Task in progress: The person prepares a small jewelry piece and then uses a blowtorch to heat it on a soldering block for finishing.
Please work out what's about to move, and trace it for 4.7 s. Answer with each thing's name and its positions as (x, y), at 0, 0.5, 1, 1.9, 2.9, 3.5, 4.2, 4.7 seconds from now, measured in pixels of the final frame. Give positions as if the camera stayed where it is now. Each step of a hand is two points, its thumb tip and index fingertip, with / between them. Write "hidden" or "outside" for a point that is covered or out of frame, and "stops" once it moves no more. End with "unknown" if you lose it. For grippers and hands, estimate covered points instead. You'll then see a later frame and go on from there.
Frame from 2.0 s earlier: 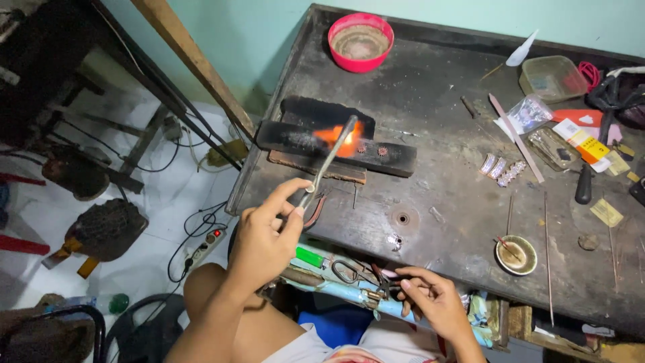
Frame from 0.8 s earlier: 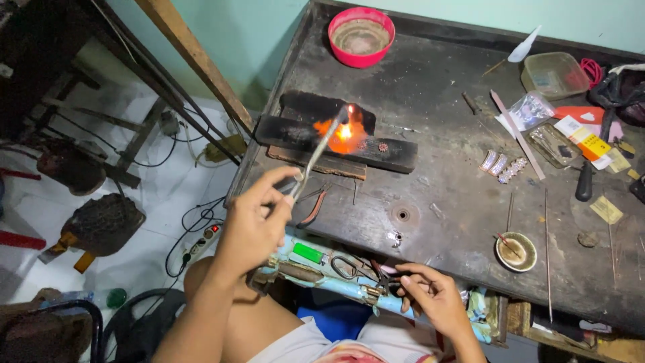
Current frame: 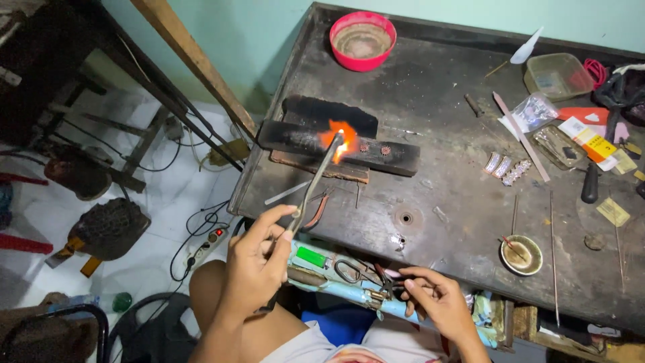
metal blowtorch: (301, 209) (307, 181) (285, 201) (290, 185) (338, 223) (341, 229) (329, 228) (266, 211)
left hand: (287, 234)/(296, 213) (289, 204)/(304, 178) (273, 228)/(278, 202) (277, 203)/(285, 179) (320, 257)/(335, 237) (322, 262)/(340, 241) (318, 257)/(322, 241) (260, 230)/(255, 208)

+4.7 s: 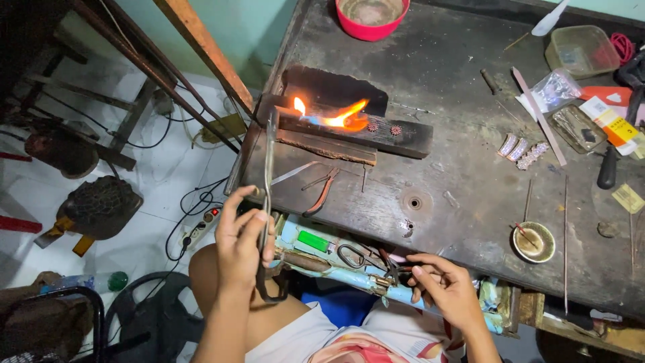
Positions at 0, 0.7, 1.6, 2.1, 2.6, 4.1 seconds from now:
metal blowtorch: (267, 194) (264, 152) (365, 204) (360, 205) (281, 190) (341, 191)
left hand: (262, 214)/(255, 190) (251, 167)/(258, 137) (339, 247)/(362, 216) (338, 240)/(359, 219) (278, 212)/(270, 189) (327, 215)/(336, 188)

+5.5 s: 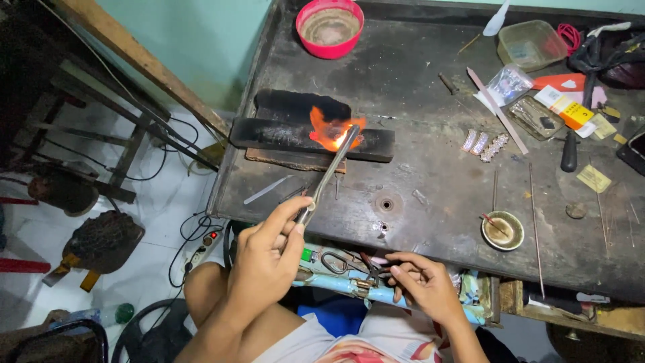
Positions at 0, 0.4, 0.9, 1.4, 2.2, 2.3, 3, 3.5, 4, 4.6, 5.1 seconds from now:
metal blowtorch: (315, 198) (301, 177) (275, 189) (293, 206) (310, 183) (301, 175) (266, 192) (292, 213) (314, 206) (280, 170) (271, 207)
left hand: (296, 229)/(311, 203) (283, 201)/(296, 177) (265, 212)/(265, 190) (275, 236)/(281, 212) (292, 212)/(310, 190) (282, 200)/(298, 178) (256, 220)/(255, 196) (279, 241)/(281, 220) (295, 236)/(310, 213) (266, 196)/(273, 167) (262, 234)/(259, 212)

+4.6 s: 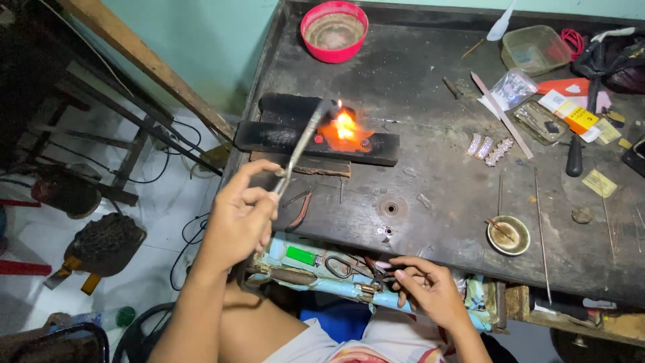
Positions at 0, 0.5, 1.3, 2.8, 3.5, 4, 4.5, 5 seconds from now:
metal blowtorch: (287, 173) (277, 211) (333, 205) (334, 201) (276, 203) (301, 216) (343, 227) (355, 228)
left hand: (273, 200)/(280, 170) (268, 238)/(266, 215) (316, 233)/(333, 208) (313, 233)/(332, 208) (269, 229)/(266, 207) (292, 245)/(294, 224) (325, 260)/(341, 239) (336, 261)/(356, 244)

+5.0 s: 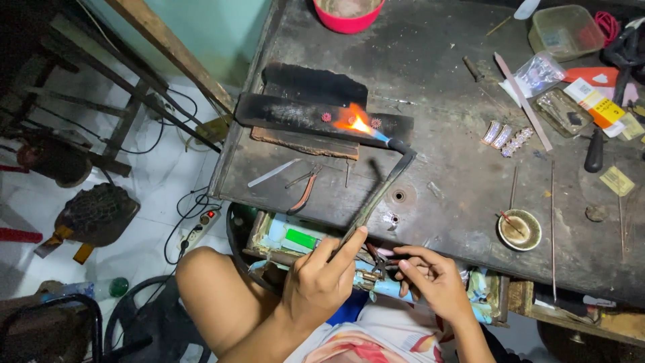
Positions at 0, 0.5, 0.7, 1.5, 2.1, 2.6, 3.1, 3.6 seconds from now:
metal blowtorch: (363, 216) (328, 214) (317, 213) (259, 171) (321, 162) (352, 207) (278, 180) (363, 204)
left hand: (341, 249)/(364, 232) (319, 240)/(320, 222) (311, 242)/(309, 221) (253, 191)/(248, 165) (302, 189)/(317, 165) (325, 244)/(348, 220) (272, 198)/(267, 174) (350, 232)/(360, 211)

